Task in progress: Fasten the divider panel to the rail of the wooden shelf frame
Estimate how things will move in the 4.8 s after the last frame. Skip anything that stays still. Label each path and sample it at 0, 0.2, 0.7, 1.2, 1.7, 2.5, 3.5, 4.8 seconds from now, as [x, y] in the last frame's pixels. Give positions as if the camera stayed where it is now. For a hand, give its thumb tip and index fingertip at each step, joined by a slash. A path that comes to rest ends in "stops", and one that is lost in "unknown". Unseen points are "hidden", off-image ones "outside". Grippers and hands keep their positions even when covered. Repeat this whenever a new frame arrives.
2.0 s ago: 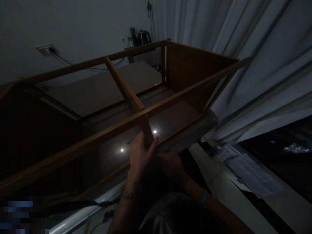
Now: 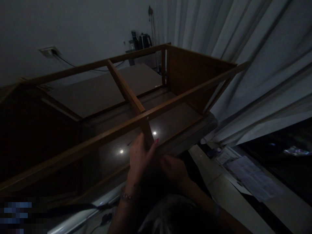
right hand: [161, 159]/[161, 165] [160, 157]/[159, 170] [163, 154]/[162, 171] [163, 158]/[165, 164] [162, 159]/[163, 158] [160, 162]/[154, 164] [165, 162]/[161, 154] [162, 158]/[161, 157]

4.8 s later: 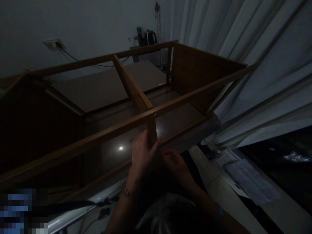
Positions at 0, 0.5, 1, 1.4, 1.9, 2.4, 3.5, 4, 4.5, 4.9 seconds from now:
right hand: [164, 157]/[163, 155] [165, 160]/[162, 156] [164, 162]/[155, 160] [162, 165]/[156, 162] [164, 163]/[160, 155] [166, 163]/[159, 159] [169, 159]/[160, 157] [165, 160]/[160, 157] [165, 156]/[168, 154] [165, 156]/[167, 160]

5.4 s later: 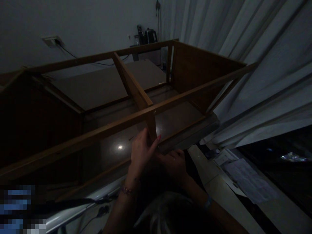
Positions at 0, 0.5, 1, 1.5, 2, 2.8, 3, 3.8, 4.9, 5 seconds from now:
right hand: [160, 160]/[155, 154] [162, 157]/[156, 160] [161, 161]/[161, 151] [165, 160]/[158, 155] [166, 160]/[159, 155] [163, 160]/[157, 157] [163, 158]/[157, 159] [164, 155]/[165, 161] [161, 162]/[155, 161] [161, 161]/[156, 161]

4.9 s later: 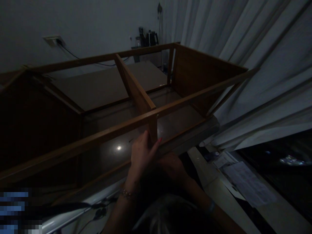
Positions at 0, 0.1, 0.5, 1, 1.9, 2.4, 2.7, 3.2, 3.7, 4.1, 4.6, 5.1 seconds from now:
right hand: [161, 165]/[156, 164] [161, 164]/[156, 164] [160, 165]/[158, 156] [167, 162]/[162, 158] [167, 161]/[164, 157] [165, 161]/[164, 157] [166, 158]/[165, 157] [166, 161]/[163, 158] [167, 162]/[164, 161] [166, 160]/[167, 157] [165, 158]/[168, 162] [166, 161]/[160, 159]

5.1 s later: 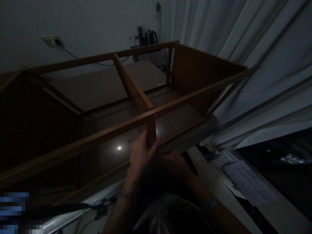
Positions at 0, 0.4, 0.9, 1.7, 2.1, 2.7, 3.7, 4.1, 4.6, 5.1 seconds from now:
right hand: [165, 161]/[160, 159] [164, 162]/[160, 162] [165, 166]/[157, 161] [159, 165]/[158, 164] [163, 161]/[157, 157] [165, 162]/[165, 160] [162, 162]/[161, 159] [161, 165]/[157, 161] [159, 166]/[157, 163] [164, 160]/[160, 161]

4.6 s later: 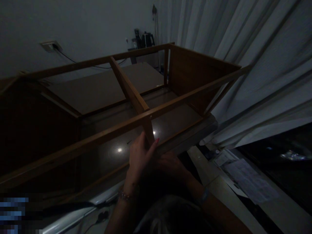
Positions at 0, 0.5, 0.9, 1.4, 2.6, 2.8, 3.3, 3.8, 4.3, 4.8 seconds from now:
right hand: [158, 167]/[156, 164] [163, 160]/[159, 161] [163, 160]/[160, 157] [163, 160]/[166, 161] [159, 165]/[158, 161] [157, 162]/[156, 161] [167, 157]/[161, 151] [163, 161]/[165, 161] [161, 158]/[162, 166] [159, 162]/[160, 158]

